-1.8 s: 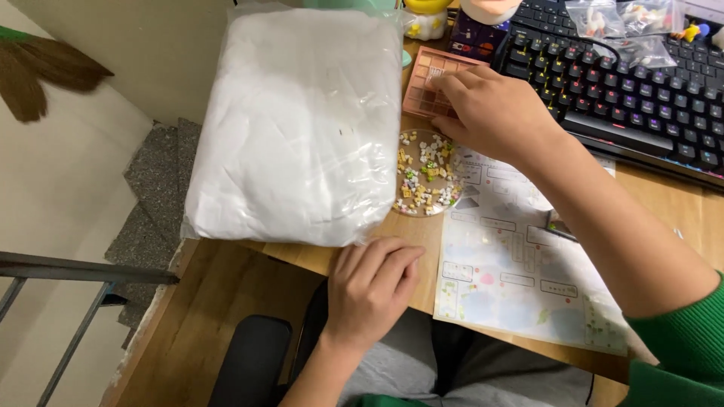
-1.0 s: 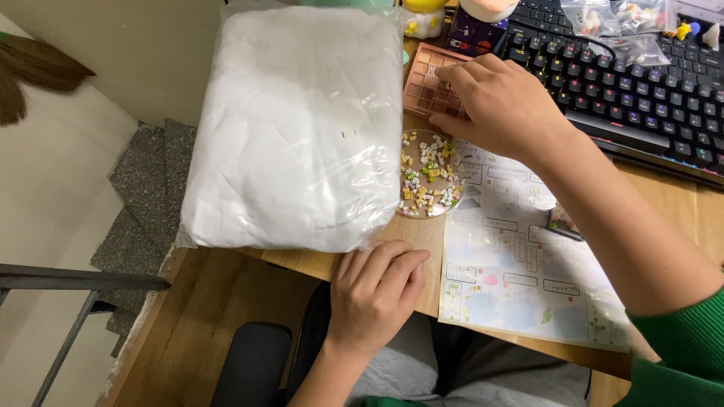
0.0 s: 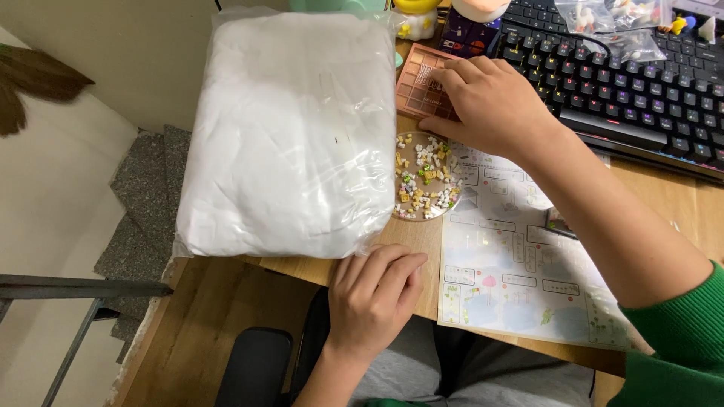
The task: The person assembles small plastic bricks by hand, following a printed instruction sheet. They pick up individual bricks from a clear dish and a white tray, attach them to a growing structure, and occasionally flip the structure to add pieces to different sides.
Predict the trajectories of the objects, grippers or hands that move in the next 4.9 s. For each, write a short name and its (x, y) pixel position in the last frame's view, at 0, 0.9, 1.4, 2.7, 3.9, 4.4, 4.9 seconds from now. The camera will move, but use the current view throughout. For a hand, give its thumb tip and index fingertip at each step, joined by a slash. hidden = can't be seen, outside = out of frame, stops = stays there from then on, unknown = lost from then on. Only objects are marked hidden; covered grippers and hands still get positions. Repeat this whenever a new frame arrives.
pink eyeshadow palette: (431, 83) (426, 54) (429, 75) hidden hidden (423, 107) (423, 107)
white-roofed brick model: (559, 223) (559, 223) (559, 223) (559, 223) (487, 205) (494, 204) (514, 211)
left hand: (408, 255)/(422, 259) (409, 254)/(420, 257) (411, 253)/(423, 255) (611, 255)/(630, 232) (516, 227)/(518, 201) (519, 225)/(521, 200) (541, 222)/(546, 198)
right hand: (422, 124)/(437, 71) (444, 67)/(444, 48) (441, 94)/(438, 67) (706, 268)/(717, 250) outside/(720, 394) unknown

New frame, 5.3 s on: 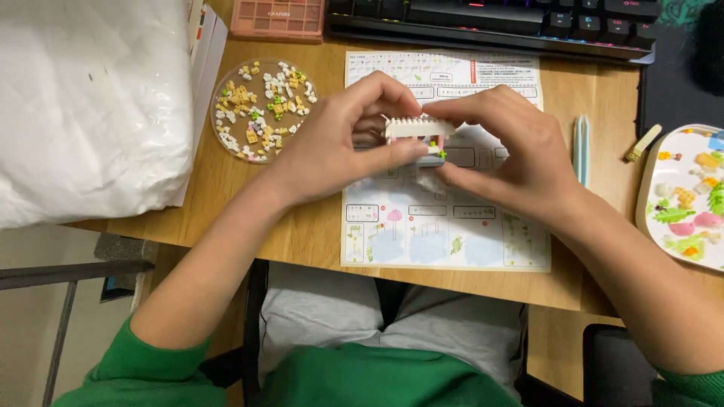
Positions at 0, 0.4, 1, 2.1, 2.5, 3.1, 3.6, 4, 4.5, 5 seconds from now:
white-roofed brick model: (417, 140) (421, 152) (408, 127) (395, 147) stops
left hand: (421, 155)/(418, 115) (414, 181)/(414, 123) (384, 138)/(412, 114) (325, 185)/(335, 157) (363, 223)/(356, 199) (359, 218)/(357, 204) (357, 215)/(351, 201) (365, 233)/(355, 194) (364, 231)/(355, 197) (364, 219)/(355, 195)
right hand: (434, 162)/(429, 111) (435, 165)/(436, 124) (497, 148)/(506, 89) (435, 196)/(433, 164) (423, 206)/(423, 185) (431, 202)/(424, 186) (431, 203)/(424, 188) (431, 205)/(428, 177) (428, 204)/(423, 187) (432, 207)/(439, 183)

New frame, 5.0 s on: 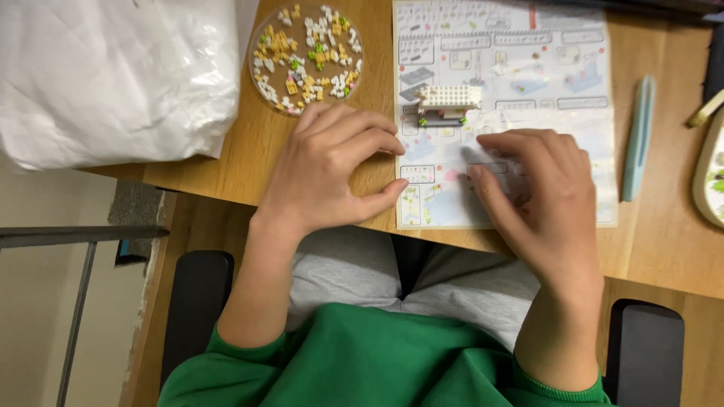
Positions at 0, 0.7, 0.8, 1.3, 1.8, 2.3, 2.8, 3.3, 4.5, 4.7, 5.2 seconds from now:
white square tray of bricks: (713, 170) (713, 170) (713, 170) (713, 170) outside (706, 180) (351, 195) (314, 200) (326, 199) stops
tiny red brick: hidden hidden hidden hidden hidden outside (501, 158) (364, 162) (377, 175) (374, 175) (371, 174)
left hand: (404, 181)/(396, 155) (330, 133)/(330, 124) (316, 142)/(319, 126) (393, 155)/(396, 147) (424, 154)/(427, 149) (406, 186)/(410, 164) (293, 229)/(297, 179) (253, 223)/(241, 161) (261, 204)/(262, 144) (258, 205)/(259, 144) (255, 207)/(256, 145)
right hand: (476, 170)/(485, 146) (616, 133)/(637, 100) (599, 150)/(613, 122) (700, 222)/outside (686, 197)/outside (555, 259)/outside (361, 294)/(435, 164) (478, 207)/(469, 205) (445, 200)/(446, 184) (467, 190)/(488, 180) (464, 194)/(498, 166)

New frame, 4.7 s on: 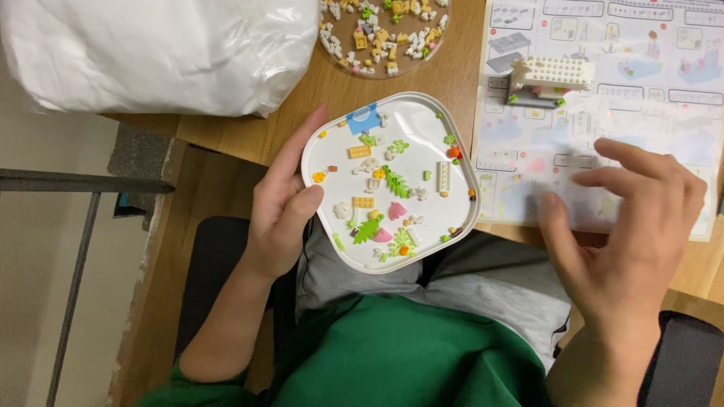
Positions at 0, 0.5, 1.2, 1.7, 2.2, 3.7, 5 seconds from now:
white square tray of bricks: (390, 182) (391, 180) (386, 166) (388, 154) (386, 160) (382, 185) (387, 184)
tiny red brick: (456, 162) (456, 160) (450, 144) (453, 138) (451, 141) (450, 163) hidden
right hand: (556, 187)/(588, 180) (548, 191)/(603, 165) (537, 183)/(563, 178) (543, 187)/(579, 171) (550, 174)/(565, 167) (555, 131)/(565, 135) (477, 153)/(471, 139)

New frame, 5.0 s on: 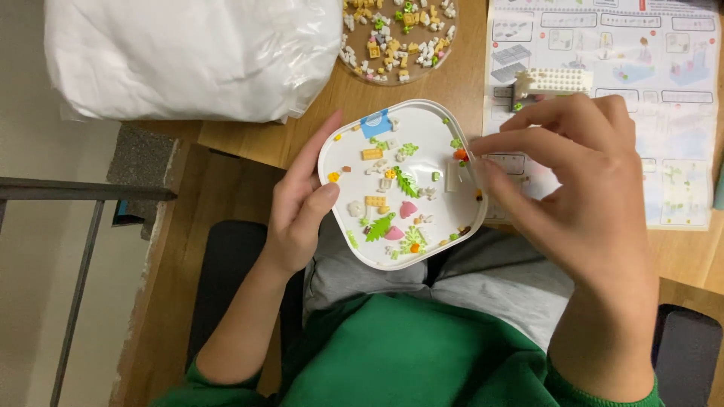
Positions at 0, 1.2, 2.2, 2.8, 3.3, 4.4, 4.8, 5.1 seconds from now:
white square tray of bricks: (402, 184) (402, 185) (402, 185) (405, 182) (406, 168) (412, 176) (415, 176) (402, 169)
tiny red brick: hidden (463, 167) (463, 168) (470, 156) (479, 128) hidden hidden hidden
left hand: (336, 184)/(336, 118) (335, 186)/(335, 118) (337, 187)/(336, 117) (334, 187)/(335, 115) (330, 188)/(321, 112) (348, 203)/(341, 122) (348, 203)/(342, 122) (337, 197)/(324, 118)
right hand: (484, 155)/(478, 142) (512, 195)/(488, 183) (491, 197)/(483, 180) (490, 161)/(470, 142) (504, 168)/(493, 146) (478, 157)/(508, 166) (488, 143)/(525, 153) (582, 154)/(595, 144)

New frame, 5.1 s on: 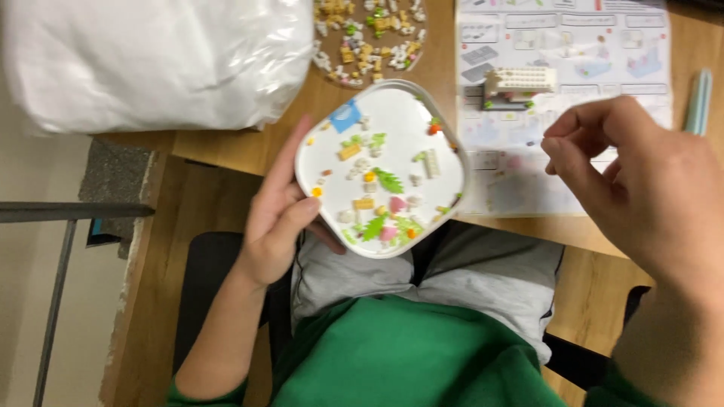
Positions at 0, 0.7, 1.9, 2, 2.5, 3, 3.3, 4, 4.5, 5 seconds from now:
right hand: (550, 146)/(561, 135) (558, 150)/(565, 139) (481, 218)/(470, 209) (477, 209)/(472, 199) (460, 187)/(503, 193) (462, 192)/(470, 196) (472, 181)/(473, 189) (476, 174)/(492, 178) (577, 145)/(589, 158) (578, 153)/(587, 155)

